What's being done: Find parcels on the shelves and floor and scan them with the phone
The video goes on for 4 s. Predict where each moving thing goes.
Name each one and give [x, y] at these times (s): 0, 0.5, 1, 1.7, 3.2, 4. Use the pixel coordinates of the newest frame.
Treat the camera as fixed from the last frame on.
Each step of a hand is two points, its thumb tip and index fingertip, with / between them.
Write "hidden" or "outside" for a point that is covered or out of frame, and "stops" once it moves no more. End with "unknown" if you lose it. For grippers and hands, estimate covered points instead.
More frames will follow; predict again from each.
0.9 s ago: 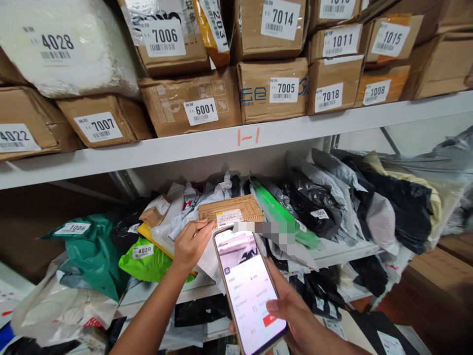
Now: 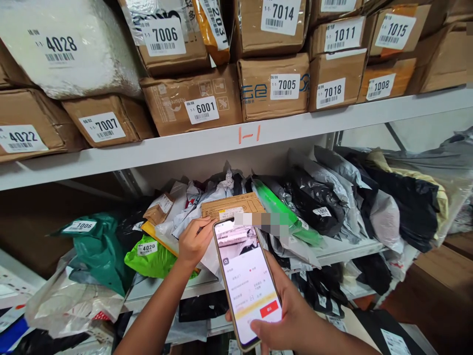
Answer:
smartphone: [247, 280] [248, 278] [252, 276] [329, 267] outside outside
flat brown cardboard box: [233, 209] [234, 209] [233, 210] [240, 224] hidden outside
right hand: [250, 329]/[247, 253] [254, 335]/[246, 253] [263, 334]/[251, 250] [340, 291]/[334, 246] outside outside

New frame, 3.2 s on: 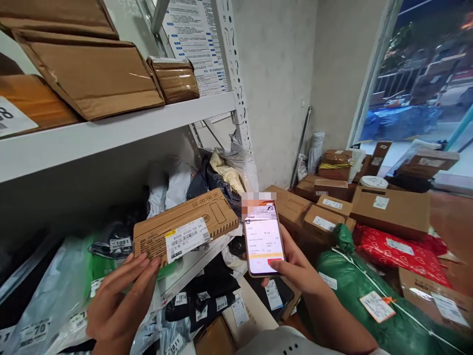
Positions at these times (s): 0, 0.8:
smartphone: [263, 237] [274, 233]
right hand: [273, 264]/[272, 220] [280, 252]/[278, 216]

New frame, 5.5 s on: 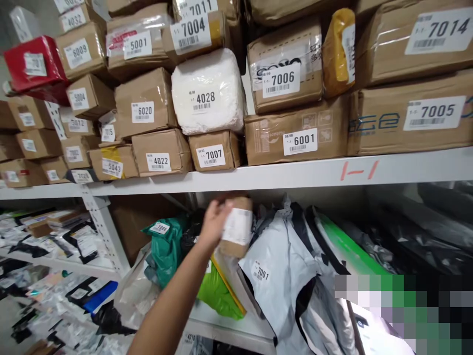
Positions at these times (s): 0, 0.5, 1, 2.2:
smartphone: hidden hidden outside [312, 321]
small taped cardboard box: [236, 227] [280, 239] stops
left hand: [234, 207]/[230, 199] [273, 260]/[279, 235] [265, 255]/[268, 232] [269, 256]/[268, 233]

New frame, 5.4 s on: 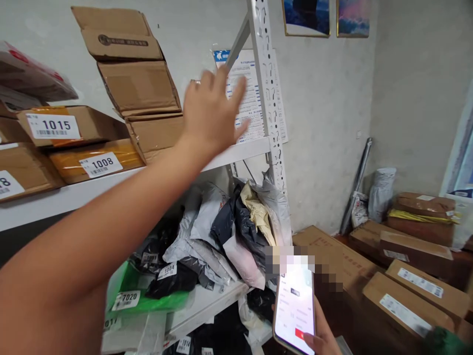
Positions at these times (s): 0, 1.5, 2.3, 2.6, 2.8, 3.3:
smartphone: [295, 308] [220, 314] [223, 318] [224, 320] stops
left hand: [247, 127]/[242, 84] [207, 316]/[215, 303] [210, 321]/[218, 305] [211, 326]/[218, 308] [211, 354]/[218, 305] outside/[220, 305]
right hand: [307, 328]/[302, 286] [228, 322]/[225, 296] [228, 323]/[228, 300] [226, 334]/[226, 303] [233, 336]/[229, 300] [227, 338]/[230, 304]

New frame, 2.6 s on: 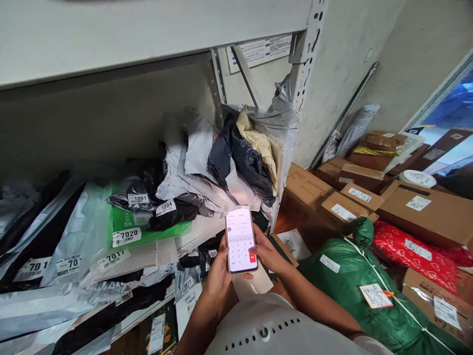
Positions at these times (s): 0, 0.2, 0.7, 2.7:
smartphone: [241, 240] [243, 239] [246, 241] [225, 278]
left hand: [229, 246]/[230, 231] [235, 264]/[230, 229] [236, 266]/[233, 229] [149, 176]/[158, 173]
right hand: [247, 249]/[241, 227] [254, 249]/[244, 225] [250, 253]/[247, 227] [229, 283]/[232, 259]

